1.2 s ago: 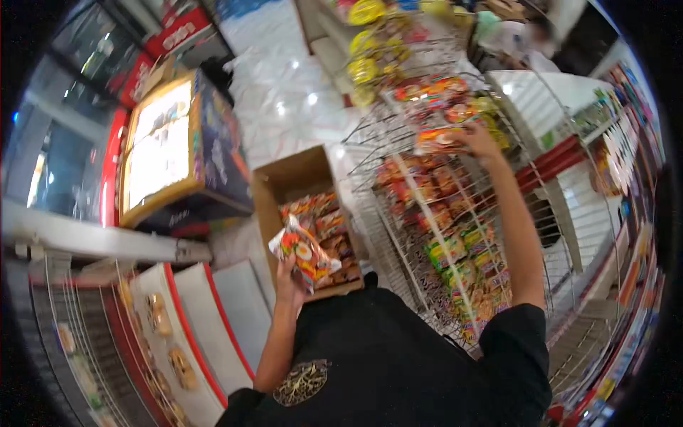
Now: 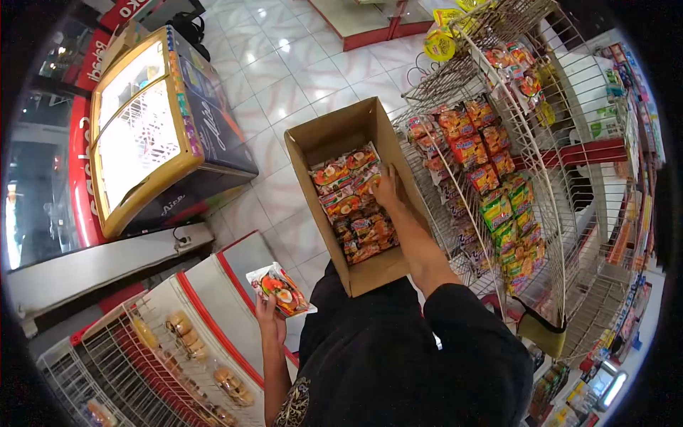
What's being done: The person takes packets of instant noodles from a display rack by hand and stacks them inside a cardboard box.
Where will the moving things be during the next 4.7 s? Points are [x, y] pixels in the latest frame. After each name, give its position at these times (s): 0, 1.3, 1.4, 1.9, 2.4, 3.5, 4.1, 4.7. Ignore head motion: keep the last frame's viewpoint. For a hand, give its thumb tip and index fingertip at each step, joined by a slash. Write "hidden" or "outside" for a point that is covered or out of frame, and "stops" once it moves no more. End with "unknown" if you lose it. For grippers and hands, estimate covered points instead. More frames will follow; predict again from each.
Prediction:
orange and white noodle packet: [280, 290] [327, 175] stops
orange and white noodle packet: [502, 64] [502, 64] [502, 64] [502, 64] [502, 64] [488, 55] [544, 207] [300, 279]
orange and white noodle packet: [520, 58] [520, 58] [520, 58] [520, 58] [520, 58] [519, 60] [579, 168] [350, 146]
left hand: [273, 294]/[265, 281] [362, 161]/[352, 152] [361, 162]/[350, 151] [361, 166]/[348, 148] [362, 190]/[359, 189] [404, 238]/[400, 237] [507, 248]/[489, 175] [296, 286]/[292, 272]
right hand: [372, 184]/[379, 165] [392, 249]/[398, 235] [395, 249]/[402, 234] [392, 253]/[400, 237] [514, 226]/[517, 217] [498, 62]/[513, 78] [584, 209]/[568, 133] [360, 151]/[359, 135]

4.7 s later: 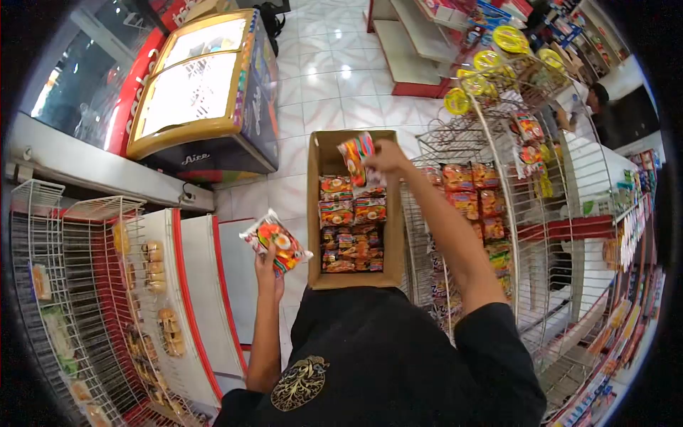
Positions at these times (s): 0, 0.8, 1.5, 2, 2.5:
orange and white noodle packet: [275, 242] [269, 253] [343, 183] [340, 189] [337, 184]
orange and white noodle packet: [357, 158] [337, 211] [340, 216] stops
left hand: [270, 245]/[271, 236] [267, 256]/[258, 245] [345, 182]/[342, 172] [337, 188]/[336, 184] [359, 198]/[360, 204]
right hand: [364, 165]/[369, 153] [339, 218]/[352, 224] [366, 253]/[370, 252] [375, 275]/[375, 274] [450, 241]/[456, 238]

